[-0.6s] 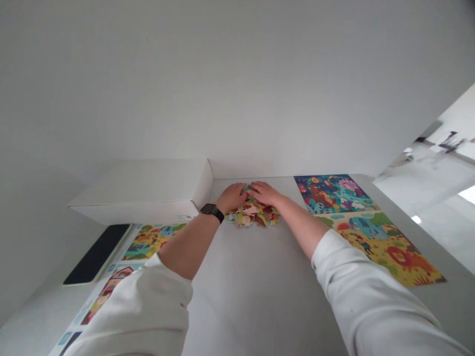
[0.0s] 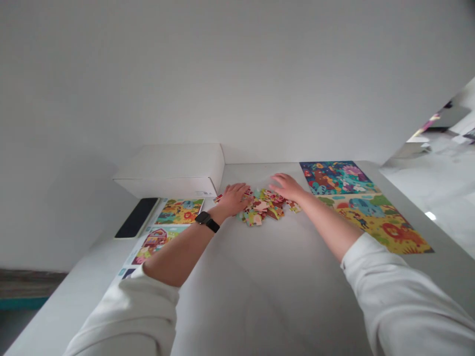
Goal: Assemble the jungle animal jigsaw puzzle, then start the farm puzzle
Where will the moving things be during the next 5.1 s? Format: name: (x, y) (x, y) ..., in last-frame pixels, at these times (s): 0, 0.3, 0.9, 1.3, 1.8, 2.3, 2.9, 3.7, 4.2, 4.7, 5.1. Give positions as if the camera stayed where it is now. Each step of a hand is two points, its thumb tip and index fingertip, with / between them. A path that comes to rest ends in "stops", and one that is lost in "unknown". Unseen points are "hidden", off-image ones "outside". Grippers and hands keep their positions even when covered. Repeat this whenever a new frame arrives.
pile of loose puzzle pieces: (261, 205) (260, 206) (265, 212) (265, 215) (269, 216) (262, 217) (265, 228) stops
yellow and brown fence puzzle piece: hidden hidden hidden hidden hidden hidden (279, 224) (278, 223) (280, 226) (294, 259) (294, 286)
left hand: (251, 198)/(250, 189) (249, 202)/(248, 192) (261, 231)/(260, 203) (256, 221)/(254, 201) (266, 222)/(262, 204) (282, 238)/(284, 225) (278, 231)/(271, 229) (272, 225)/(268, 226) (276, 229)/(269, 233) (283, 262)/(280, 266) (283, 305)/(284, 292)
right hand: (267, 187)/(265, 181) (269, 197)/(267, 190) (264, 194)/(260, 189) (275, 194)/(268, 194) (299, 218)/(299, 208) (297, 220)/(296, 206) (279, 238)/(276, 215) (283, 236)/(285, 230) (285, 231)/(285, 224) (296, 271)/(299, 259) (295, 297)/(301, 290)

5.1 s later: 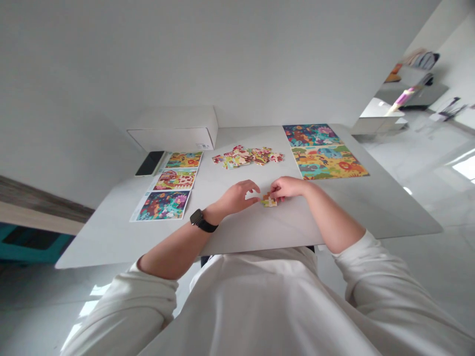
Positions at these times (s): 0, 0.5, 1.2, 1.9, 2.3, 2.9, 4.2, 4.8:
yellow-green puzzle piece: hidden hidden hidden hidden hidden (231, 158) (253, 177) (253, 181)
left hand: (259, 199)/(260, 194) (265, 210)/(267, 203) (266, 209)/(267, 203) (253, 186)/(254, 180) (231, 161)/(229, 155) (234, 160)/(232, 158) (251, 172)/(248, 182) (252, 175)/(247, 185)
right hand: (268, 201)/(273, 199) (272, 202)/(274, 200) (273, 203)/(273, 199) (269, 192)/(271, 191) (271, 182)/(271, 183) (271, 182)/(271, 183) (258, 180)/(261, 186) (259, 182)/(263, 187)

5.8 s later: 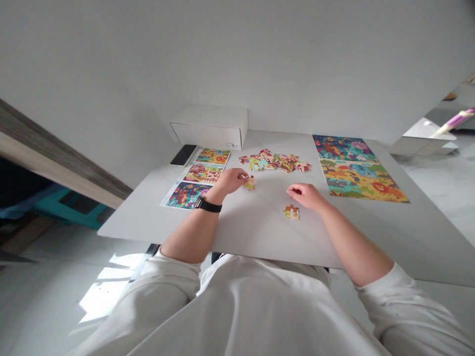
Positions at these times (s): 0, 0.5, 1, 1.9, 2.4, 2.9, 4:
left hand: (247, 179)/(247, 178) (252, 183)/(246, 180) (253, 184)/(246, 179) (243, 171)/(243, 167) (256, 170)/(260, 158) (261, 165)/(264, 154) (244, 161)/(246, 153)
right hand: (288, 193)/(288, 196) (287, 193)/(287, 197) (287, 194)/(287, 197) (300, 186)/(299, 184) (292, 176)/(291, 167) (291, 165)/(287, 161) (291, 166)/(290, 159)

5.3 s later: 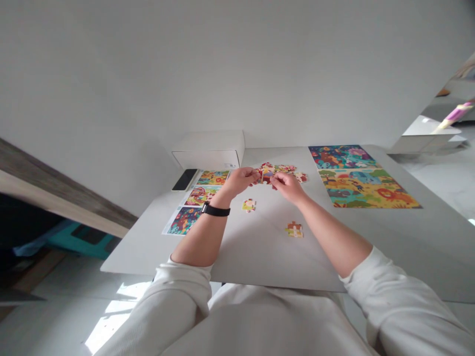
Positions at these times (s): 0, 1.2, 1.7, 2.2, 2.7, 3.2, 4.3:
red barn puzzle piece: (263, 178) (249, 194) stops
left hand: (260, 175)/(257, 181) (246, 193)/(246, 193) (245, 195)/(247, 194) (252, 198)/(248, 193) (251, 199)/(249, 194) (251, 199)/(248, 194) (257, 182)/(255, 173)
right hand: (269, 178)/(272, 185) (259, 213)/(251, 211) (259, 214)/(251, 210) (259, 214)/(251, 210) (260, 214)/(252, 210) (259, 214)/(252, 210) (275, 167)/(271, 164)

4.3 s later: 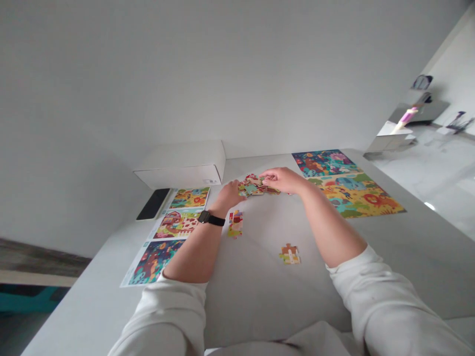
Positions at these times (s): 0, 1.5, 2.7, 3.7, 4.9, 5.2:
light blue and red puzzle piece: (251, 188) (247, 184) (247, 185) (229, 201) (238, 199) (238, 199)
left hand: (244, 198)/(241, 188) (242, 189)/(247, 176) (241, 185)/(239, 185) (227, 201)/(226, 199) (221, 161)/(224, 175) (233, 183)/(232, 180)
right hand: (263, 182)/(258, 178) (251, 188)/(252, 189) (253, 185)/(255, 188) (251, 204)/(245, 200) (259, 178)/(267, 187) (268, 168)/(276, 179)

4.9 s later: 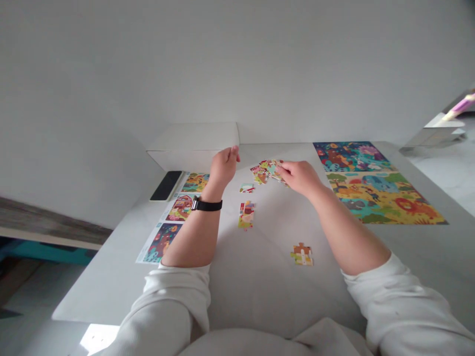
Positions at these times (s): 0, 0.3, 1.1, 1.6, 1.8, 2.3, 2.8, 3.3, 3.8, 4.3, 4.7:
brown and green puzzle piece: hidden hidden hidden hidden hidden (292, 176) (293, 174) (275, 176) (277, 176) (283, 195) (288, 242)
left hand: (235, 147)/(237, 163) (246, 171)/(246, 168) (246, 187)/(250, 182) (267, 191)/(269, 186) (266, 191)/(267, 186) (260, 189)/(260, 183) (265, 177)/(266, 174) (273, 175)/(268, 172) (268, 174)/(268, 173) (274, 191)/(274, 182) (284, 259)/(293, 242)
right hand: (276, 169)/(283, 180) (288, 159)/(295, 172) (310, 159)/(307, 162) (296, 190)/(297, 182) (301, 183)/(302, 180) (293, 182)/(296, 177) (297, 174)/(297, 173) (282, 177)/(285, 175) (284, 174)/(286, 173) (289, 190)/(290, 189) (295, 234)/(293, 233)

